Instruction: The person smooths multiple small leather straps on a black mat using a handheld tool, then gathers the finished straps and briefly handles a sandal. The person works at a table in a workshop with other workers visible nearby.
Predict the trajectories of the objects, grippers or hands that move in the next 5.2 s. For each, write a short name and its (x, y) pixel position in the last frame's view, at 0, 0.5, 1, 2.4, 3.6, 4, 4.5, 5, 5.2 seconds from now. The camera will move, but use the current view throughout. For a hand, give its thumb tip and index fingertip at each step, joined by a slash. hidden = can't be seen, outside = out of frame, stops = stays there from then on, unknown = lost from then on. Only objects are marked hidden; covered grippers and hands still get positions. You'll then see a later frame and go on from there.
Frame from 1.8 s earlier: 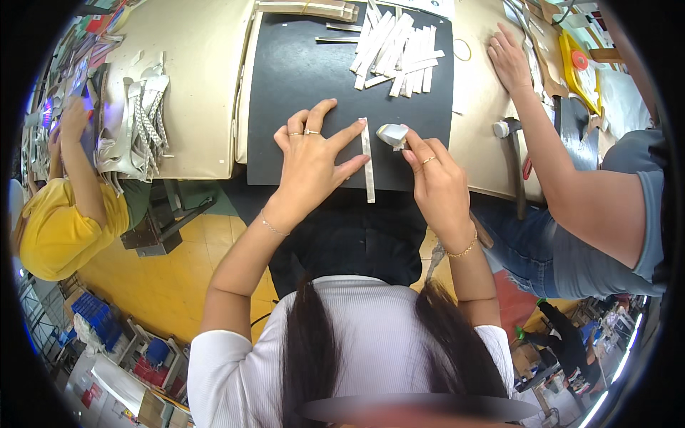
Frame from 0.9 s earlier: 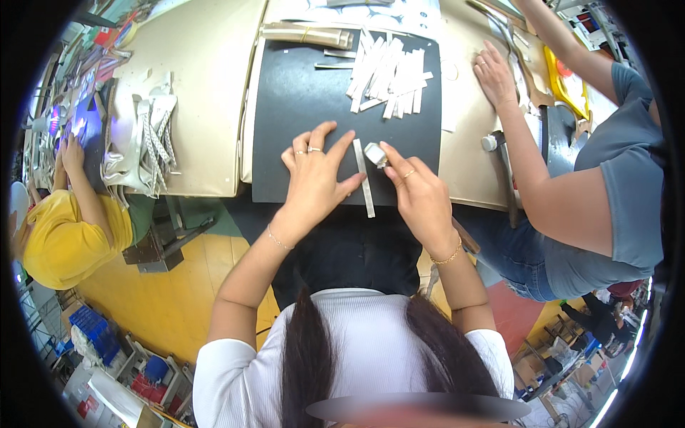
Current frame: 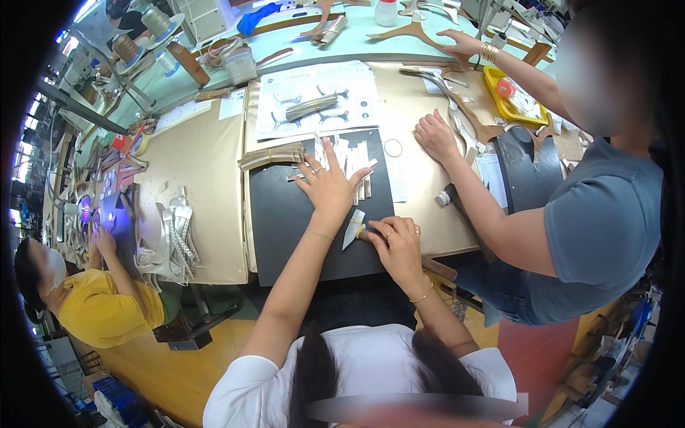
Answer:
hammer with white taped head: (364, 233) (368, 236) (364, 237) (380, 249) stops
bunch of pale narrow leather straps: (349, 166) (346, 158) (349, 167) hidden (282, 210) (306, 218) (325, 250) (274, 233) (271, 224)
yellow rubber band: (393, 148) (393, 148) (393, 148) (393, 148) (392, 144) (362, 174) (318, 207) (308, 250) (305, 253)
left hand: (371, 173)/(322, 139) (346, 184)/(327, 141) (341, 185)/(335, 170) (317, 208)/(311, 193) (304, 203)/(296, 214) (328, 218)/(316, 224) (340, 266)/(337, 259) (285, 249)/(289, 243) (286, 225)/(287, 214)
right hand: (371, 236)/(373, 223) (377, 233)/(378, 222) (373, 229)/(371, 220) (282, 229)/(267, 196) (394, 140)/(398, 143) (358, 177)/(364, 168) (311, 243)/(299, 199) (340, 283)/(342, 275) (339, 289)/(341, 286)

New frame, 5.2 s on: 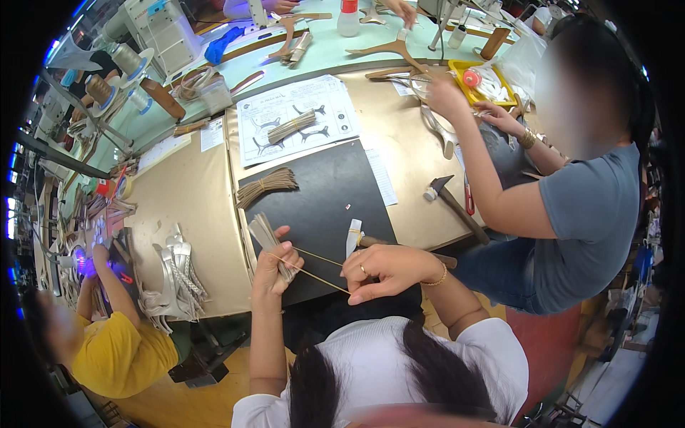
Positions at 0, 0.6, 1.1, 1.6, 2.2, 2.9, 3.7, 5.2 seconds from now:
bunch of pale narrow leather straps: (272, 247) (301, 243) (317, 251) (264, 244) (320, 245) (334, 167) (293, 117) (288, 113)
bunch of tan leather straps: (267, 185) (267, 185) (267, 185) (267, 185) (267, 185) (267, 185) (267, 185) (303, 241)
yellow rubber band: (316, 269) (332, 217) (317, 287) (303, 260) (342, 230) (333, 167) hidden hidden
left hand: (287, 245)/(286, 235) (321, 259)/(309, 242) (317, 281)/(323, 264) (272, 247)/(271, 234) (324, 262)/(303, 239) (303, 243)/(291, 229) (308, 243)/(306, 235) (301, 227)/(310, 231)
right hand: (354, 296)/(354, 293) (324, 235)/(333, 182) (326, 320)/(309, 299) (336, 279)/(333, 284) (326, 265)/(326, 198) (343, 167)/(342, 154) (296, 110)/(295, 104) (316, 245)/(318, 242)

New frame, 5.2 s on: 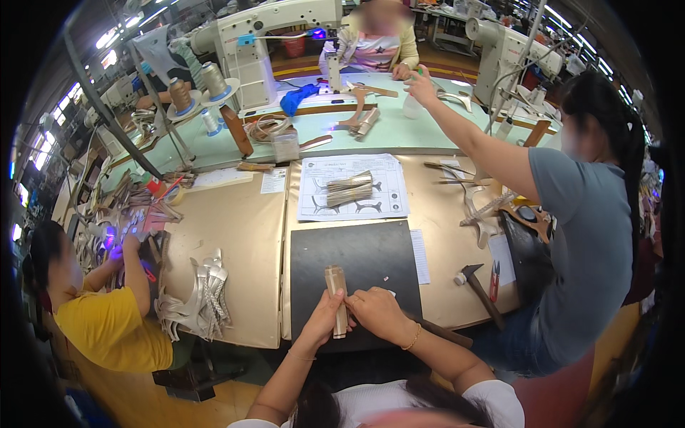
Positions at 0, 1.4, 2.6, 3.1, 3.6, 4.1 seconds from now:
hammer with white taped head: (431, 326) (431, 326) (431, 326) (431, 326) (431, 326) (392, 310)
bunch of tan leather straps: (337, 300) (307, 260) (319, 253) (314, 255) (314, 247) (312, 244)
left hand: (338, 287)/(345, 292) (310, 251)/(305, 250) (335, 265)/(321, 233) (336, 274)/(323, 242) (331, 262)/(321, 234) (319, 258)/(318, 250)
right hand: (349, 306)/(351, 304) (381, 272)/(357, 231) (439, 258)/(258, 346) (470, 247)/(318, 289) (403, 301)/(385, 283) (390, 318)/(395, 302)

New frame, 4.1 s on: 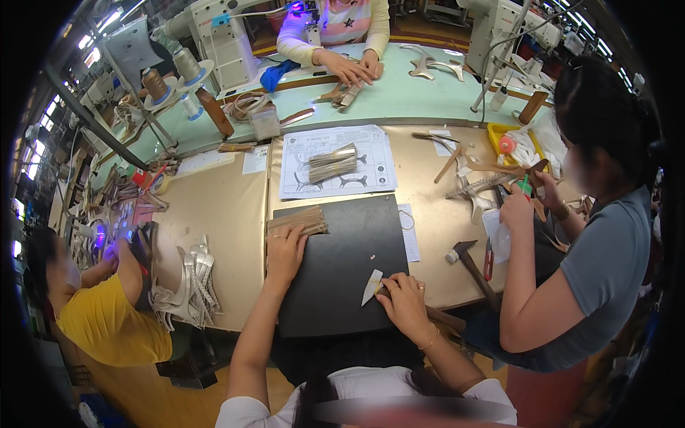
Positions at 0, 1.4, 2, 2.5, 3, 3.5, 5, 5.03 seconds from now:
hammer with white taped head: (381, 290) (375, 291) (371, 290) (368, 291) (364, 315) stops
bunch of tan leather straps: (296, 223) (296, 233) (306, 236) (305, 240) (311, 229) (310, 231) (301, 232) (301, 232)
left hand: (305, 237)/(303, 229) (316, 251)/(313, 230) (308, 250)/(286, 216) (303, 241)/(310, 221) (317, 233)/(306, 210) (334, 251)/(315, 228) (321, 269)/(295, 244) (323, 269)/(299, 243)
right hand: (379, 298)/(384, 281) (382, 297)/(387, 279) (382, 297)/(387, 279) (381, 298)/(387, 280) (336, 271)/(336, 247) (323, 219)/(329, 202) (320, 255)/(308, 233) (329, 260)/(317, 238)

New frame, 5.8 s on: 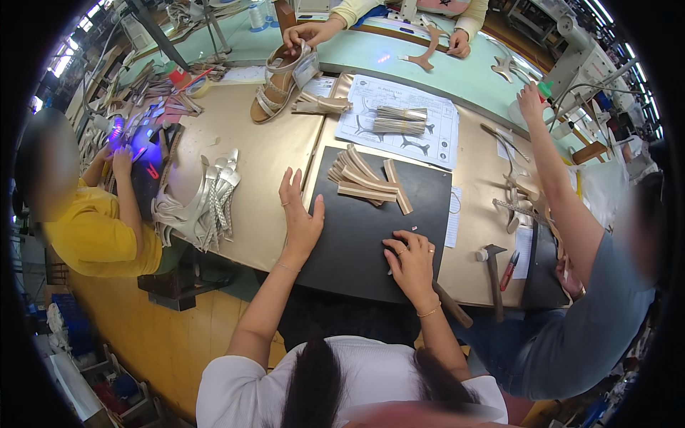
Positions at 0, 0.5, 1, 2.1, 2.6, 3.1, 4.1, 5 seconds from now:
sandal with metallic braided straps: (280, 86) (280, 86) (276, 85) (221, 116) (368, 265) (403, 258) (334, 278) (320, 282)
left hand: (319, 198)/(299, 170) (303, 179)/(283, 152) (267, 96)/(261, 78) (205, 111)/(198, 110) (294, 220)/(286, 216) (355, 262)/(349, 228) (313, 213)/(317, 190) (299, 199)/(323, 189)
right hand: (387, 253)/(387, 242) (388, 251)/(387, 242) (390, 249)/(390, 241) (392, 247)/(391, 240) (359, 267)/(347, 230) (396, 277)/(351, 253) (382, 310)/(354, 275) (400, 333)/(368, 280)

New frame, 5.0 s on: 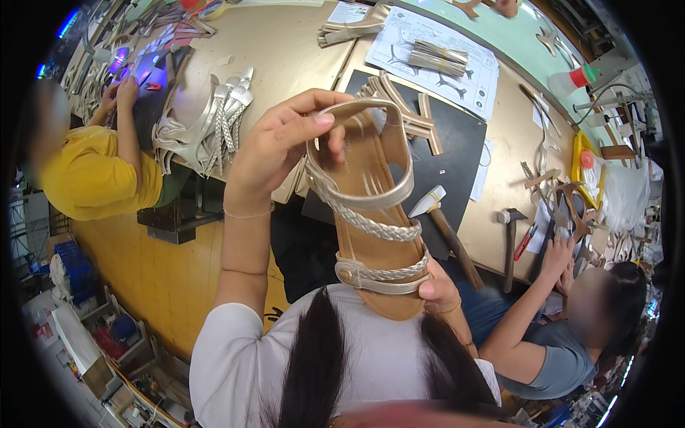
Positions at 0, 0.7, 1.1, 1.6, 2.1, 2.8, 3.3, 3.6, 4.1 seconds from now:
sandal with metallic braided straps: (370, 209) (373, 211) (373, 212) (376, 210) (384, 204) (386, 207) (390, 211) (381, 201) (387, 213)
left hand: (327, 112)/(355, 107) (341, 121)/(348, 95) (331, 110)/(350, 100) (328, 97)/(351, 93) (325, 117)/(349, 79) (346, 129)/(365, 84) (341, 134)/(359, 80) (345, 144)/(372, 93) (358, 156)/(377, 100)
right hand: (422, 288)/(387, 221) (424, 299)/(392, 217) (440, 302)/(395, 222) (434, 301)/(399, 223) (421, 273)/(393, 225) (425, 269)/(399, 218) (434, 273)/(397, 224) (413, 272)/(402, 210) (417, 275)/(399, 218)

